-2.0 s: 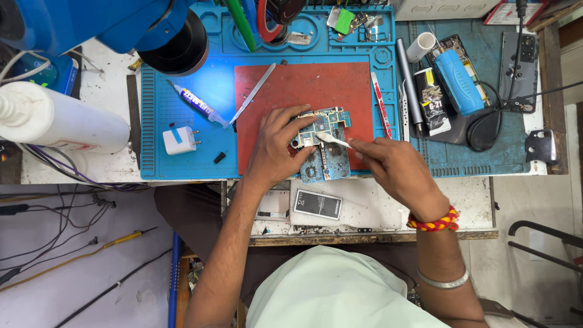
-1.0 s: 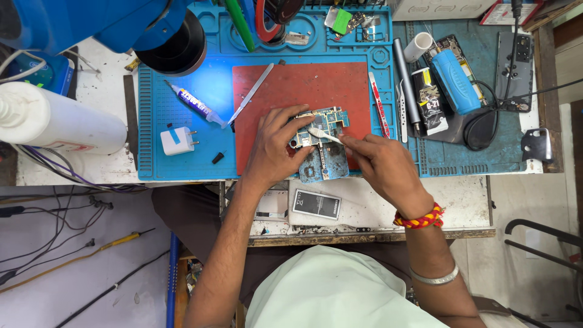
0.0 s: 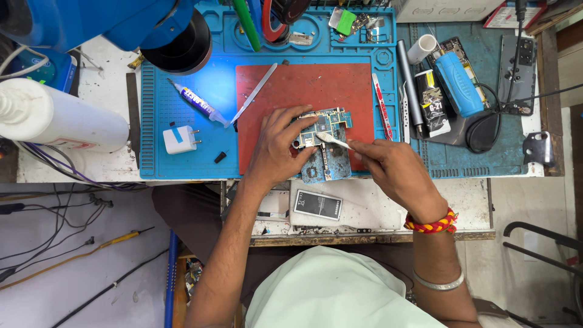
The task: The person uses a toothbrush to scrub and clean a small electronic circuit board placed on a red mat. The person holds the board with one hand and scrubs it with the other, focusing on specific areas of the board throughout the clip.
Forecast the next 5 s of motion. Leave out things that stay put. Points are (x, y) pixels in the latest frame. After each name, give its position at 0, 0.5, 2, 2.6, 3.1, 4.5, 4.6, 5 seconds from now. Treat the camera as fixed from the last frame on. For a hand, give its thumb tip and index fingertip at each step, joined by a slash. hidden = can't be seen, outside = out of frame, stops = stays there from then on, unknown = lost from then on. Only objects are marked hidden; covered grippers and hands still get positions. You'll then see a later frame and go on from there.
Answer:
right hand: (363, 157)/(349, 142) (360, 155)/(347, 139) (350, 152)/(340, 138) (351, 153)/(342, 140) (354, 154)/(340, 135) (372, 156)/(346, 140) (370, 155)/(346, 139) (343, 145)/(343, 139)

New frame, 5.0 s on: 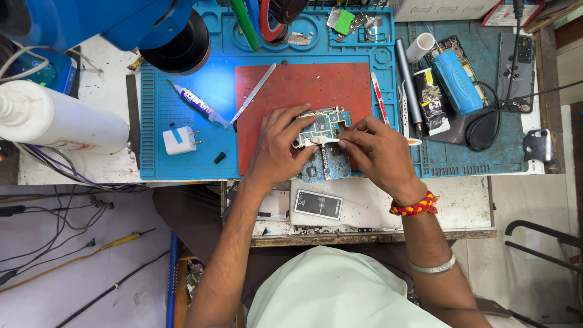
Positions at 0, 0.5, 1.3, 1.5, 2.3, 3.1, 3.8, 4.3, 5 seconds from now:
white and orange toothbrush: (346, 140) (354, 141) (356, 141) (355, 141) (361, 140) stops
right hand: (342, 145)/(342, 139) (338, 143)/(345, 139) (334, 144)/(348, 141) (333, 144)/(347, 142) (338, 143)/(351, 141) (340, 140)/(353, 137) (336, 140)/(349, 138) stops

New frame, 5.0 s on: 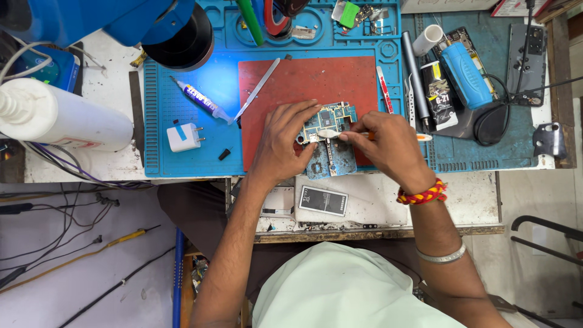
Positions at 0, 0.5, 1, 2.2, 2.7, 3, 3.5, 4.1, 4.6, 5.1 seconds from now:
white and orange toothbrush: (367, 135) (370, 135) (365, 135) (366, 137) (368, 140) (367, 133) (335, 136) (342, 136) (342, 140) (337, 127)
left hand: (314, 147)/(319, 107) (318, 149)/(317, 108) (320, 149)/(317, 107) (319, 149)/(305, 93) (319, 150)/(307, 94) (318, 150)/(306, 96) stops
right hand: (341, 138)/(355, 134) (344, 137)/(359, 133) (338, 137)/(355, 133) (342, 139)/(357, 135) (346, 140)/(363, 138) (352, 131)/(360, 129) (348, 156)/(332, 132) (355, 156)/(340, 133) (354, 159)/(339, 137) (345, 144)/(333, 122)

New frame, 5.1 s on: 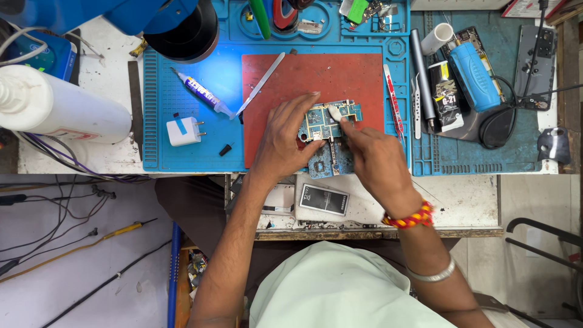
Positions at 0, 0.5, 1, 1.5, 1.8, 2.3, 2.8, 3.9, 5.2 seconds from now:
right hand: (352, 142)/(341, 119) (349, 146)/(338, 121) (356, 158)/(342, 133) (360, 157)/(345, 131) (353, 148)/(340, 123) (357, 158)/(344, 131) (351, 155)/(340, 128) (347, 153)/(337, 124) (350, 154)/(343, 127)

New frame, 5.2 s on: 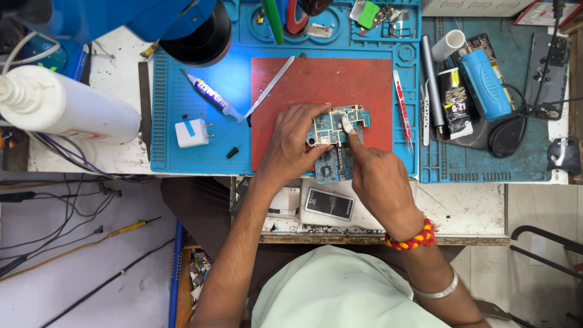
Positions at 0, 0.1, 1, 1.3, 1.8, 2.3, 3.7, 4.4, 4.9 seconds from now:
white and orange toothbrush: (352, 133) (350, 127) (349, 119) (354, 132) (365, 136) (363, 132) (363, 125) stops
right hand: (358, 159)/(351, 132) (356, 151)/(349, 124) (354, 141)/(349, 116) (358, 159)/(354, 131) (368, 159)/(365, 132) (366, 156)/(363, 129) (372, 150)/(363, 122) stops

